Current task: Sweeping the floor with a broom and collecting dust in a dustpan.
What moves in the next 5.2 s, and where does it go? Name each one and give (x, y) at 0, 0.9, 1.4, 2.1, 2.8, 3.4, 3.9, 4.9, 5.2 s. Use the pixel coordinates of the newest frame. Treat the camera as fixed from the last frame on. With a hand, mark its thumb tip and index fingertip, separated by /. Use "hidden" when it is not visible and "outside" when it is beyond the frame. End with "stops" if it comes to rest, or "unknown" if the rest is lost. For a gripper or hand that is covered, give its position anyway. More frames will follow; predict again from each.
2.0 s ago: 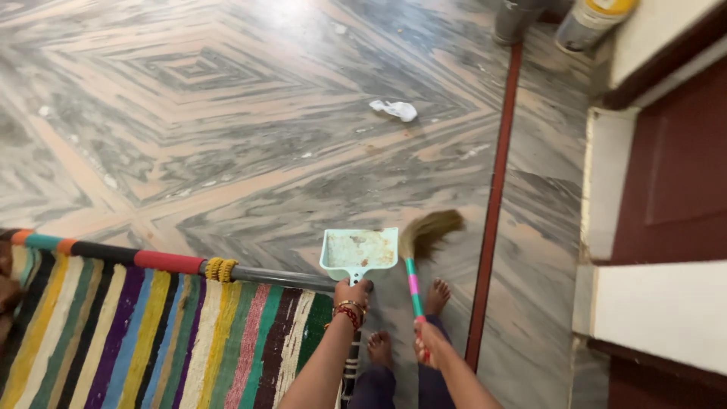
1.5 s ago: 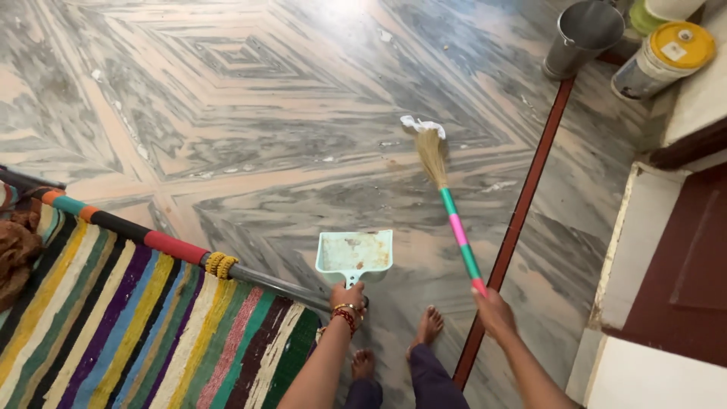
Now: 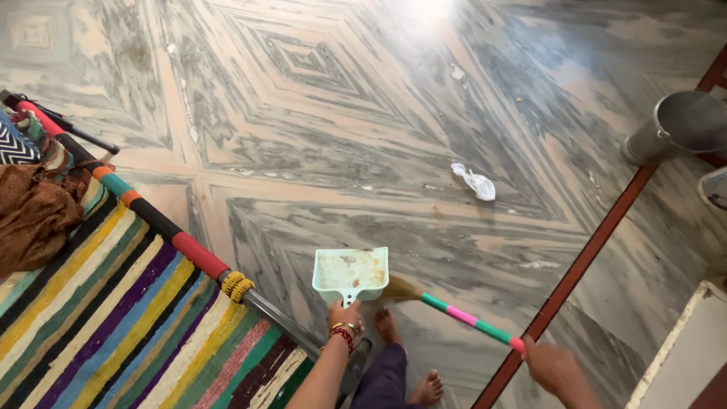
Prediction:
mint green plastic dustpan: (350, 273) (310, 234) (294, 223) (283, 202) (259, 151) (242, 120) (205, 110) (189, 84) (183, 79)
grass broom with green and pink handle: (443, 307) (401, 258) (367, 192) (362, 141) (332, 111) (288, 125) (242, 107) (222, 113) (248, 59)
left hand: (360, 299)/(356, 306) (320, 259)/(318, 261) (304, 248)/(303, 250) (289, 226)/(289, 229) (265, 172)/(267, 177) (243, 137)/(240, 141) (210, 125)/(211, 129) (191, 100)/(193, 104) (185, 94)/(187, 98)
right hand: (524, 355)/(527, 345) (470, 283)/(472, 283) (425, 244)/(433, 242) (398, 183)/(407, 183) (360, 141)/(367, 141) (319, 142)/(325, 142) (283, 121)/(289, 117) (261, 111)/(267, 109) (271, 83)/(279, 83)

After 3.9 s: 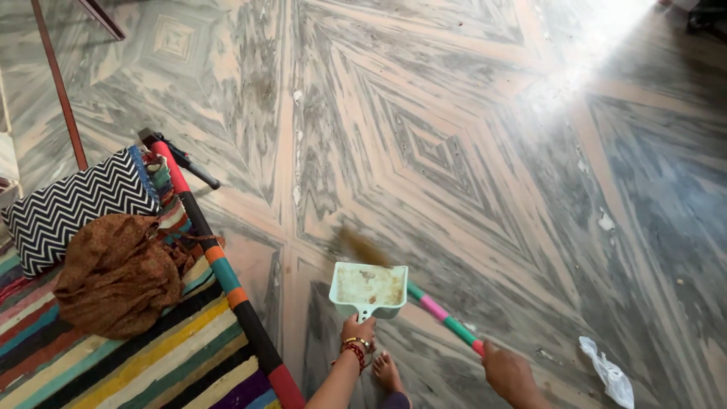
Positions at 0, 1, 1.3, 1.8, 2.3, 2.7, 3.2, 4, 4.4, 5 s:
mint green plastic dustpan: (369, 287) (357, 246) (348, 230) (356, 180) (353, 174) (363, 166) (399, 167) (448, 181) (468, 211) (498, 234)
grass broom with green and pink handle: (417, 294) (381, 281) (426, 208) (370, 226) (437, 127) (434, 217) (473, 156) (513, 218) (534, 308) outside
left hand: (374, 318)/(372, 321) (359, 277)/(357, 278) (350, 260)/(347, 259) (359, 206)/(358, 208) (358, 199)/(358, 201) (363, 191)/(362, 193) (394, 190)/(392, 190) (436, 205)/(434, 203) (448, 228)/(446, 230) (478, 247)/(472, 246)
right hand: (484, 356)/(490, 347) (441, 308)/(447, 302) (457, 263)/(467, 264) (425, 234)/(429, 233) (460, 169)/(470, 174) (499, 248)/(502, 250) (494, 212)/(502, 222) (501, 290)/(508, 303) (517, 364)/(517, 379) outside

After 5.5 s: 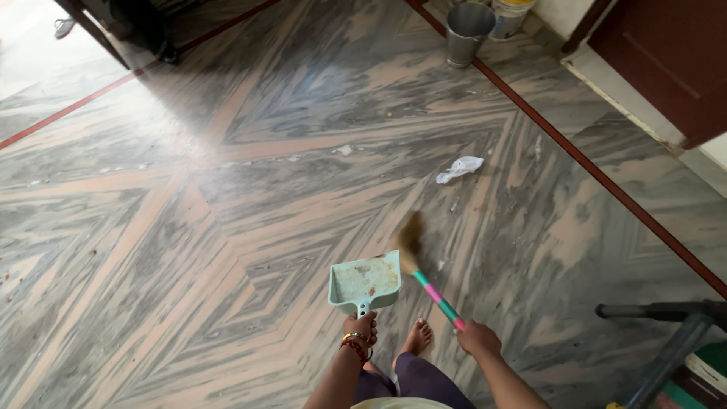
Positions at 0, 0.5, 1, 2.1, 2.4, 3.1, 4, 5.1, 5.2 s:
mint green plastic dustpan: (365, 282) (387, 258) (395, 269) (404, 258) (411, 239) (412, 209) (422, 184) (432, 201) (431, 200)
grass broom with green and pink handle: (423, 281) (501, 257) (442, 276) (449, 260) (476, 248) (465, 214) (509, 222) hidden hidden
left hand: (374, 312)/(370, 311) (395, 291)/(390, 289) (398, 303)/(391, 297) (405, 289)/(400, 288) (410, 271)/(406, 267) (406, 237)/(403, 234) (412, 210)/(410, 208) (422, 223)/(420, 222) (422, 223)/(421, 222)
right hand: (455, 331)/(467, 332) (536, 342)/(546, 342) (480, 342)/(490, 342) (491, 318)/(495, 315) (533, 337)/(542, 328) (483, 269)/(490, 271) (499, 268)/(503, 278) unknown

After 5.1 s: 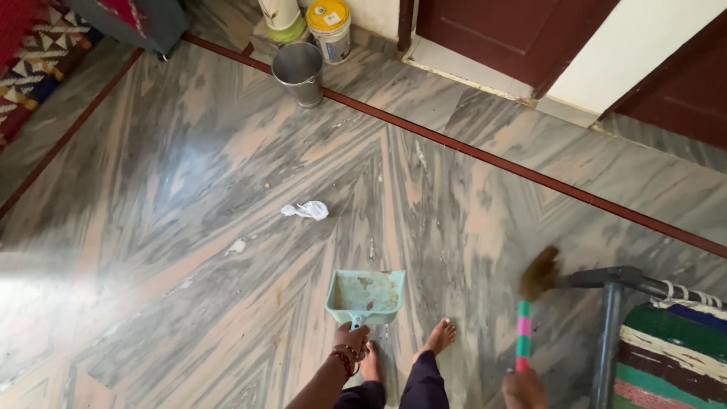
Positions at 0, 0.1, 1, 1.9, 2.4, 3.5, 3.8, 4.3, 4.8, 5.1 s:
mint green plastic dustpan: (366, 295) (364, 295) (411, 272) (417, 254) (435, 251) (440, 216) (440, 206) (435, 183) (443, 166) (444, 161)
grass broom with green and pink handle: hidden hidden (553, 283) (453, 247) (550, 267) (564, 236) (501, 211) (467, 202) (527, 185) (458, 195)
left hand: (367, 328)/(365, 325) (367, 328)/(365, 325) (420, 301)/(416, 301) (419, 287)/(416, 287) (439, 285)/(435, 285) (447, 246)/(442, 248) (445, 237)/(441, 237) (441, 213)/(437, 214) (448, 193)/(443, 194) (449, 186)/(444, 188)

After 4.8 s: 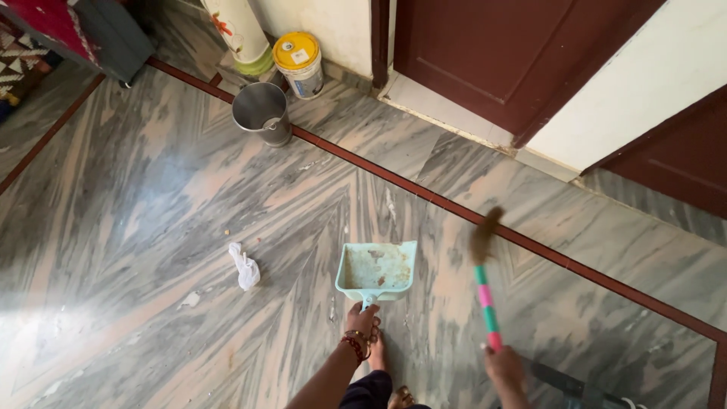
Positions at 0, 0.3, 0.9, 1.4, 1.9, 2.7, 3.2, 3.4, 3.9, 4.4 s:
mint green plastic dustpan: (376, 270) (378, 263) (428, 216) (407, 223) (422, 192) (433, 194) (469, 184) (480, 182) (461, 149) (467, 142)
grass broom with green and pink handle: (482, 279) (399, 295) (524, 251) (434, 251) (468, 214) (450, 232) (578, 232) (600, 235) (487, 176) (538, 144)
left hand: (377, 307)/(374, 303) (379, 298)/(377, 296) (410, 243)/(412, 242) (398, 253)/(398, 254) (419, 224)/(416, 222) (434, 225)/(430, 225) (462, 213)/(459, 215) (472, 209)/(468, 211) (455, 174)/(451, 176) (467, 166)/(461, 169)
right hand: (484, 345)/(500, 355) (438, 337)/(448, 331) (526, 319)/(540, 328) (461, 310)/(469, 302) (535, 291)/(543, 277) (505, 275)/(510, 266) (564, 306)/(577, 313) (575, 276)/(576, 293) (526, 231)/(534, 231) (556, 197)/(563, 198)

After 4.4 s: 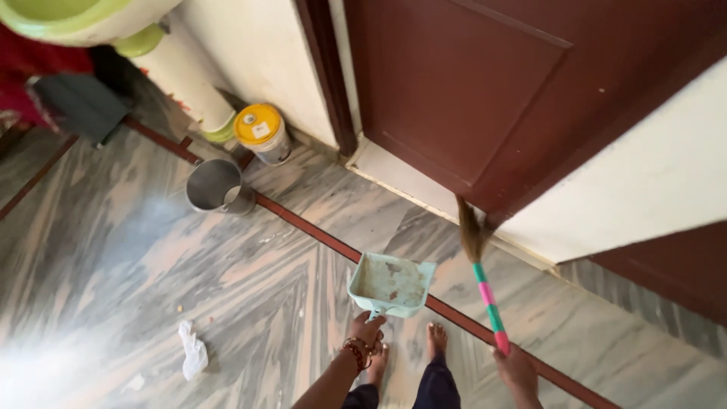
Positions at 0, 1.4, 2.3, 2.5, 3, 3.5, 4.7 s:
mint green plastic dustpan: (391, 284) (391, 280) (348, 372) (314, 394) outside (267, 396) (270, 303)
grass broom with green and pink handle: (480, 276) (433, 221) (396, 330) (354, 403) (367, 315) (322, 330) (314, 307)
left hand: (384, 318)/(382, 315) (413, 310)/(409, 311) (369, 408)/(363, 404) outside outside outside (293, 325)/(291, 327)
right hand: (493, 350)/(503, 347) (486, 253)/(486, 244) (439, 376)/(442, 368) outside/(397, 408) (435, 373)/(444, 360) (383, 365)/(397, 353) (360, 309)/(371, 301)

